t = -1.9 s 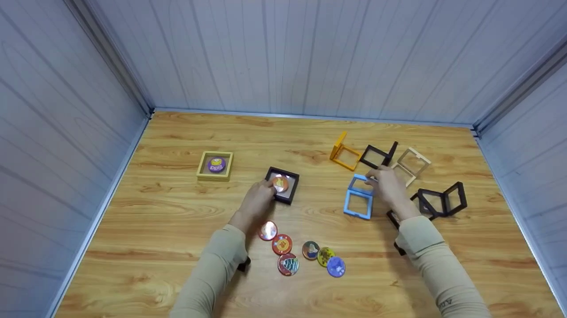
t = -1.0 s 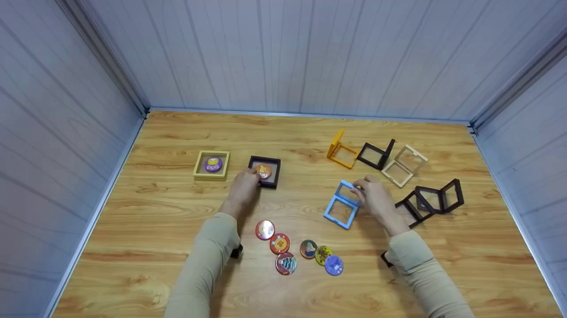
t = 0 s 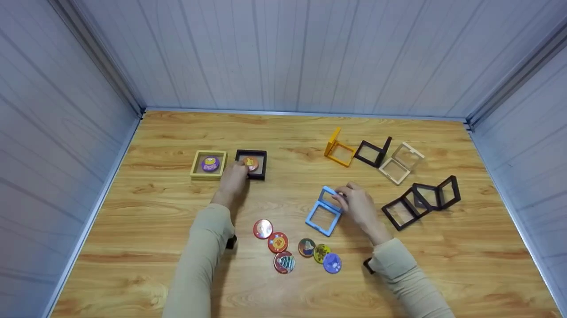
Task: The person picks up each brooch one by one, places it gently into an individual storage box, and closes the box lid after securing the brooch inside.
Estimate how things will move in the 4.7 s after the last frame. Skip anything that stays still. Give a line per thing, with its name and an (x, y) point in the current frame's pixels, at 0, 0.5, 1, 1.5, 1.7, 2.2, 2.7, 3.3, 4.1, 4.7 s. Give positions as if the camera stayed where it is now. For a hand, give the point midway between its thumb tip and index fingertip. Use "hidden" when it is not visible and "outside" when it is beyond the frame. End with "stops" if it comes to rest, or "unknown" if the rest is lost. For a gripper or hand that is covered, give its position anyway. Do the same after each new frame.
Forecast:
red round brooch: (263, 229) (263, 229) (263, 229) (263, 229) (263, 229) (263, 229) (264, 228) (264, 224) (295, 217) (313, 219)
left hand: (241, 170) (240, 170) (250, 180) (261, 209) (263, 220) (262, 226) (262, 225) (261, 223) (292, 218) (310, 219)

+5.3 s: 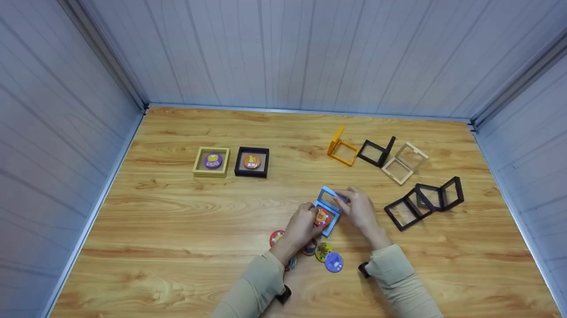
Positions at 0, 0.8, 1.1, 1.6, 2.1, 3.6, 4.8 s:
left hand: (318, 216) (319, 216) (319, 216) (314, 217) (307, 220) stops
right hand: (331, 193) (331, 194) (331, 193) (332, 193) (335, 193) (323, 219) (319, 219)

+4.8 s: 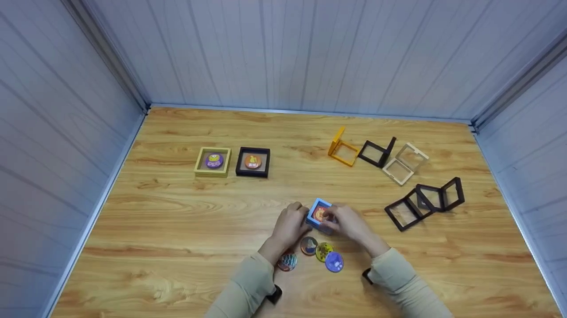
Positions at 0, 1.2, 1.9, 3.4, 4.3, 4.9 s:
blue display box: (321, 215) (324, 216) (324, 216) (307, 200) (297, 185) (296, 176)
red round brooch: (321, 215) (325, 216) (324, 216) (308, 200) (297, 185) (296, 175)
orange display box: (343, 148) (343, 148) (340, 149) (343, 170) (343, 186) (341, 200)
left hand: (307, 217) (317, 222) (318, 222) (303, 205) (292, 191) (289, 179)
right hand: (320, 219) (337, 144) (330, 143) (326, 158) (335, 167) (338, 179)

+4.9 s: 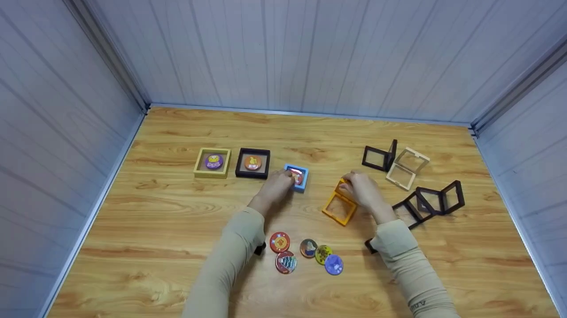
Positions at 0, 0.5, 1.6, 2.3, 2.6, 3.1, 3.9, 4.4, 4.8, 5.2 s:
blue display box: (296, 178) (292, 170) (290, 164) stops
red round brooch: (296, 177) (292, 169) (290, 163) stops
orange display box: (341, 202) (339, 213) (339, 224) stops
yellow patterned round brooch: (324, 254) (324, 254) (324, 254) (324, 254) (324, 254) (324, 254) (324, 254) (326, 244) (331, 232) (335, 228)
left hand: (289, 181) (286, 173) (289, 166) (308, 204) (318, 235) (323, 253) (323, 254) (324, 241) (329, 228) (334, 225)
right hand: (338, 181) (338, 191) (339, 203) (350, 211) stops

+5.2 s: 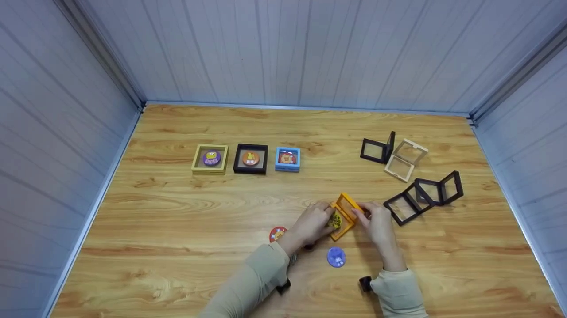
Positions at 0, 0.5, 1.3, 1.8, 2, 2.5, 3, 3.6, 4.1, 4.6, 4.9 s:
left hand: (333, 218) (335, 219) (333, 219) (322, 220) stops
right hand: (351, 206) (351, 206) (351, 206) (354, 206) (355, 207) (354, 208) (347, 213) (333, 225) (329, 232) (331, 229) (346, 222)

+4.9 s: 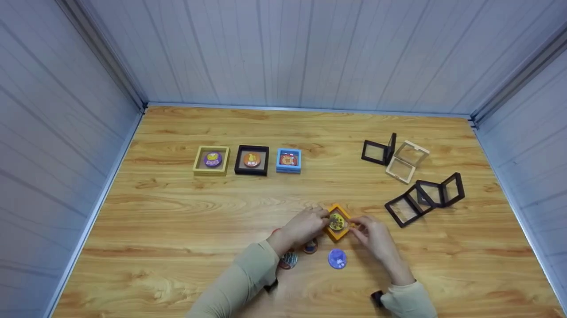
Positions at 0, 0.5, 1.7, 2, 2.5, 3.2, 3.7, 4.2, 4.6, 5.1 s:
orange display box: (337, 223) (337, 222) (330, 191) (329, 185) (327, 176) (325, 167) (323, 164) stops
yellow patterned round brooch: (337, 223) (337, 223) (330, 191) (329, 185) (327, 176) (325, 168) (324, 164) stops
empty black display box: (408, 206) (408, 206) (410, 207) (409, 207) (399, 207) (382, 217) (371, 222) (362, 226) (360, 227) (357, 227)
left hand: (324, 224) (323, 224) (321, 193) (320, 187) (317, 178) (318, 171) (319, 168) (320, 167) (312, 165) (300, 187)
right hand: (348, 224) (381, 212) (429, 201) (428, 202) (417, 205) (397, 217) (386, 221) (376, 226) (373, 227) (370, 228)

